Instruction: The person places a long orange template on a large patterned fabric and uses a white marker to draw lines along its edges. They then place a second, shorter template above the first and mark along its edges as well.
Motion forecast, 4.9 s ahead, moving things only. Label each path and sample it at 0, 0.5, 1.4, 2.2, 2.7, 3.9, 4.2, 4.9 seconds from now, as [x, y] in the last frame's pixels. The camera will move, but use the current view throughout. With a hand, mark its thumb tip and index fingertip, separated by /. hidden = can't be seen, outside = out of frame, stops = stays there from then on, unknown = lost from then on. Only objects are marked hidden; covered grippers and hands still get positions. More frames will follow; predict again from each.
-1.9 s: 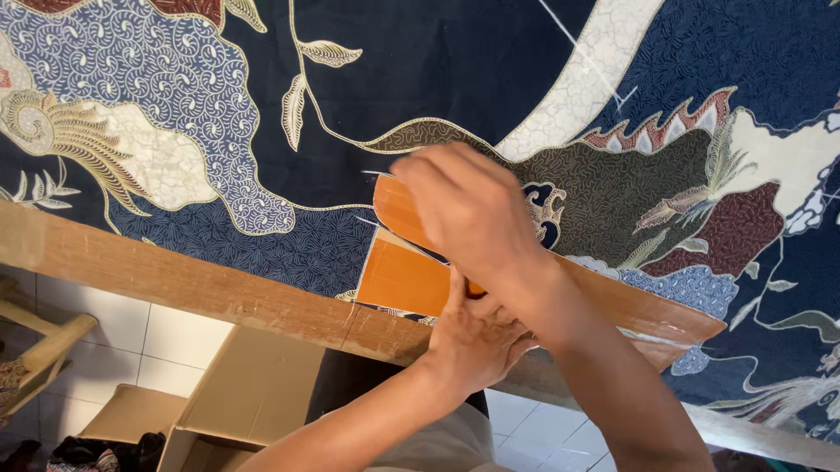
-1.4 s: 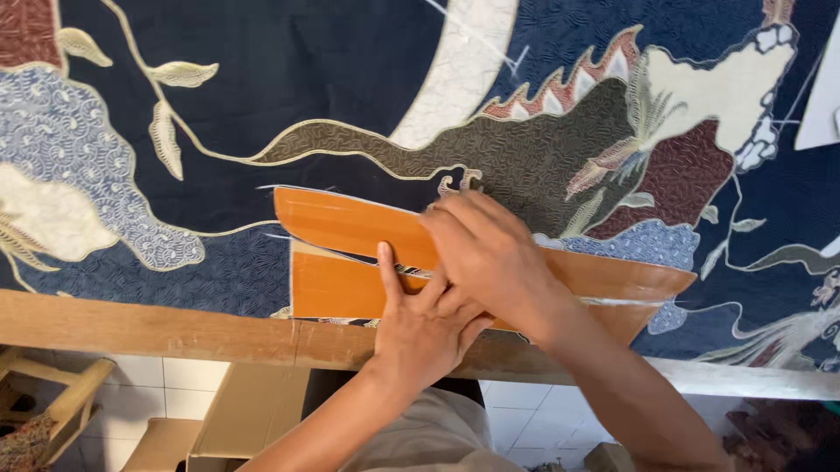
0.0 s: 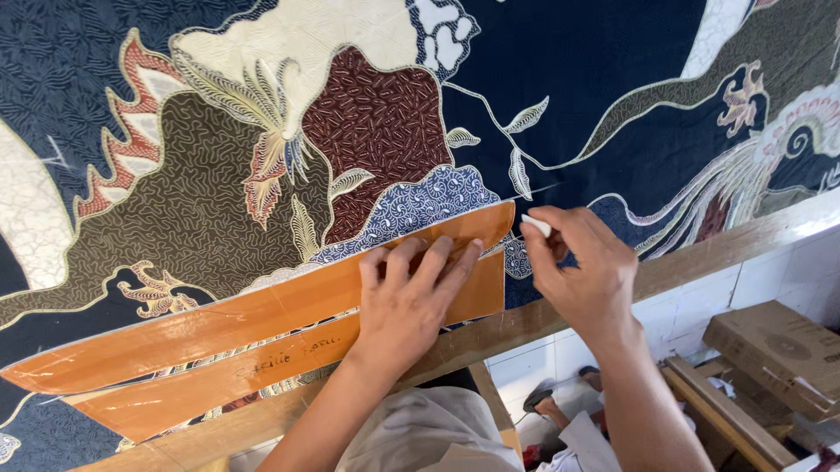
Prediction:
white tailor's chalk: [535, 226] [525, 215] [494, 260] [390, 300] [525, 233] [201, 359] [116, 385] outside
left hand: [441, 281]/[471, 241] [437, 277]/[473, 237] [387, 296]/[412, 255] [370, 305]/[392, 267] [358, 306]/[389, 270] [60, 399]/[110, 338] [45, 368]/[114, 333] [36, 372]/[67, 365]
right hand: [532, 225]/[537, 213] [517, 212]/[522, 203] [504, 273]/[499, 248] [408, 325]/[389, 307] [532, 263]/[508, 248] [215, 360]/[201, 358] [134, 384]/[117, 383] [1, 412]/outside

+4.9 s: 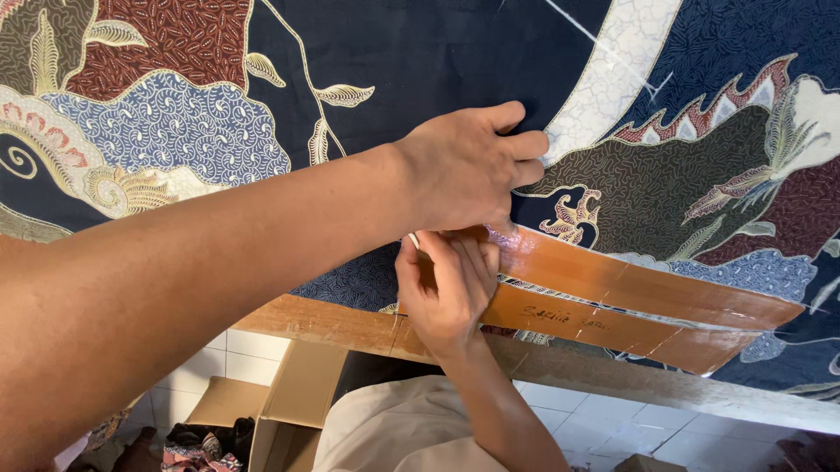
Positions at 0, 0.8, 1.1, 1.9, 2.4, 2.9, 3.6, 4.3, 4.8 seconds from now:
long orange template with rounded ends: [610, 281] [610, 281] [610, 281] [580, 277] [622, 231] [624, 233] [602, 229] [602, 232] [573, 227]
white tailor's chalk: [413, 240] [407, 209] [400, 225] [724, 290] outside outside [833, 300] outside outside
left hand: [460, 225]/[466, 232] [527, 321]/[527, 269] [526, 314]/[535, 264] [442, 244]/[410, 194] [435, 169]/[411, 146] [449, 158]/[432, 128] [453, 163]/[436, 137] [392, 158]/[369, 137] [335, 156]/[315, 146]
right hand: [416, 238]/[428, 231] [400, 210]/[408, 189] [392, 224]/[394, 216] [770, 334]/[818, 311] [825, 292]/outside [812, 277]/outside [776, 277]/[799, 279] [836, 284]/outside outside

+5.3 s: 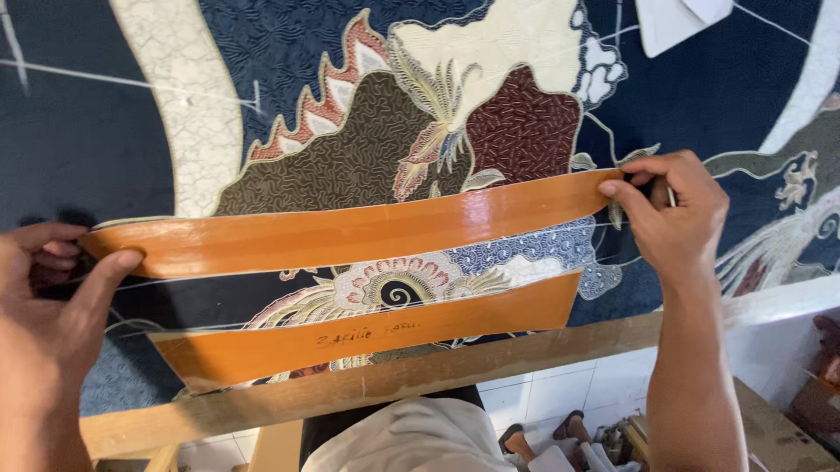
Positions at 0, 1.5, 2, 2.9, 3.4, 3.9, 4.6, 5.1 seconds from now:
long orange template with rounded ends: [374, 231] [386, 235] [379, 234] [391, 237] [388, 234] [378, 240] stops
white tailor's chalk: [671, 197] hidden hidden [669, 205] [668, 200] [573, 209] [369, 226] [127, 260]
left hand: [125, 267]/[78, 257] [115, 263]/[57, 248] [127, 263]/[109, 265] [126, 270]/[84, 270] [123, 260]/[82, 257] [373, 312]/[361, 269] [399, 314]/[383, 257] [398, 325]/[386, 266]
right hand: [607, 185]/[627, 175] [610, 192]/[618, 191] [677, 170]/[662, 164] [602, 192]/[625, 180] [603, 189]/[625, 179] [574, 207]/[564, 194] [383, 229]/[373, 220] [149, 252]/[131, 248]

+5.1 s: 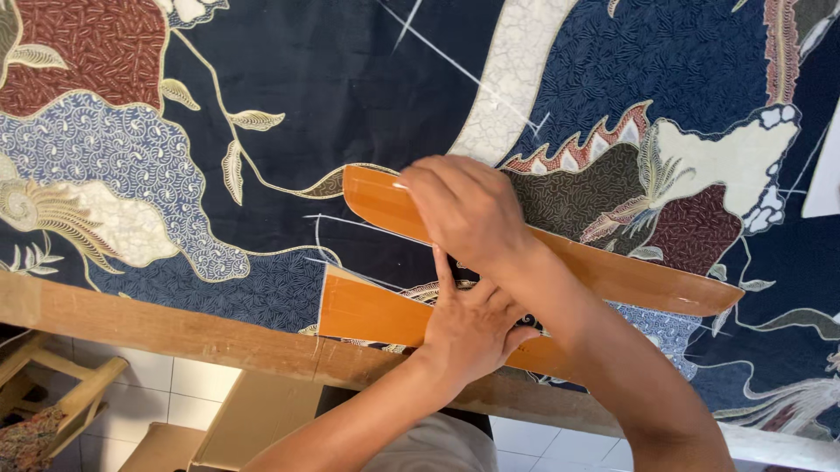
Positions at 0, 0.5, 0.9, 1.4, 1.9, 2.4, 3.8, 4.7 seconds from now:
white tailor's chalk: [399, 185] [402, 175] [542, 225] [685, 268] outside [822, 314] [706, 332] [673, 314]
left hand: [535, 334]/[544, 280] [540, 336]/[548, 284] [547, 318]/[550, 272] [663, 353]/[670, 309] [687, 345]/[717, 316] [705, 317]/[759, 314] [641, 307]/[704, 297] [433, 231]/[495, 231]
right hand: [415, 186]/[413, 178] [408, 174]/[407, 166] [557, 236]/[556, 220] [697, 285]/[707, 266] outside [813, 309]/[838, 303] [719, 355]/[716, 336] [678, 319]/[686, 315]

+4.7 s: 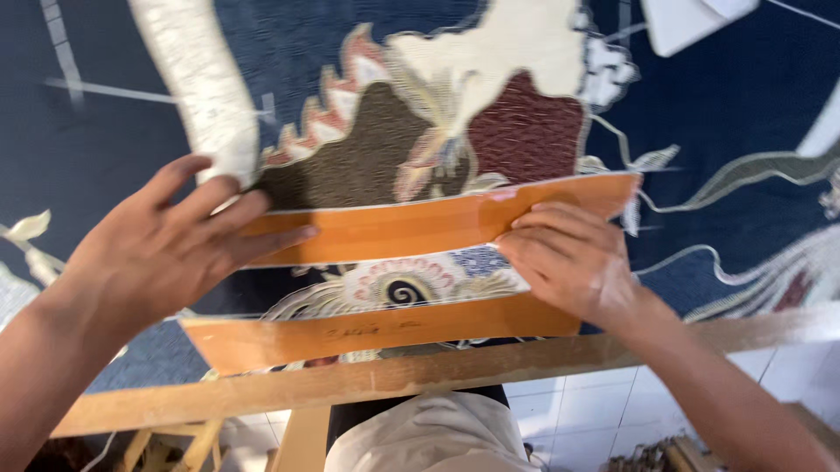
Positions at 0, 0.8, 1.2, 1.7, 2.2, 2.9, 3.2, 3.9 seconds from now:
white tailor's chalk: [493, 244] [297, 270] [171, 288] [107, 245] hidden hidden hidden hidden
left hand: [227, 252]/[301, 226] [236, 242]/[294, 249] [296, 288]/[307, 265] [316, 302]/[296, 253] [336, 285]/[320, 240] [345, 282]/[330, 229] [360, 256]/[338, 211] [383, 241]/[361, 205]
right hand: [505, 246]/[501, 241] [163, 292]/[155, 288] [173, 291]/[166, 281] [107, 251]/[99, 231] [136, 304]/[124, 290] [750, 86]/[773, 74] outside outside

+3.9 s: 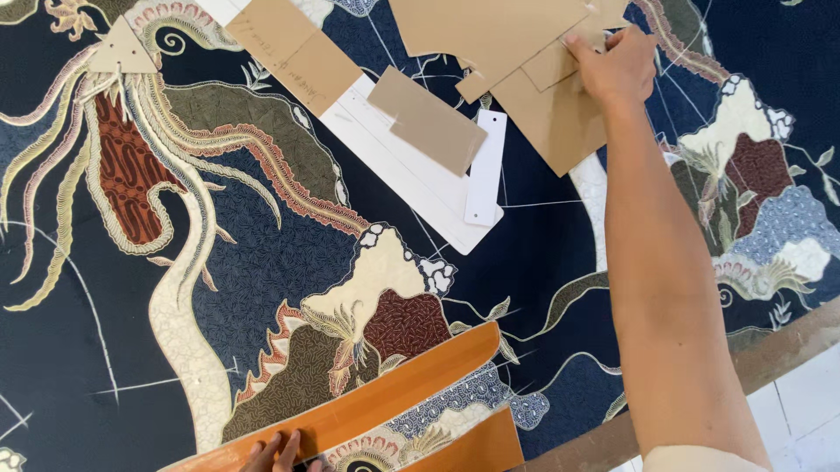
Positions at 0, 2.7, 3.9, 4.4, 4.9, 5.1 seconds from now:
tan cardboard template marked 3L: hidden hidden [263, 395] [280, 382] [286, 387] [329, 374]
pile of brown cardboard patterns: [532, 59] [500, 162] [500, 162] [500, 162] [500, 162] hidden
left hand: [321, 449]/[294, 427] [315, 445]/[297, 421] [126, 467]/[109, 454] [134, 462]/[119, 463] [130, 469]/[115, 461] [126, 469]/[117, 459]
right hand: [571, 50]/[608, 55] [609, 197]/[617, 191] [396, 334]/[407, 302] [410, 303]/[425, 293] [436, 306]/[448, 296] [471, 287]/[486, 286]

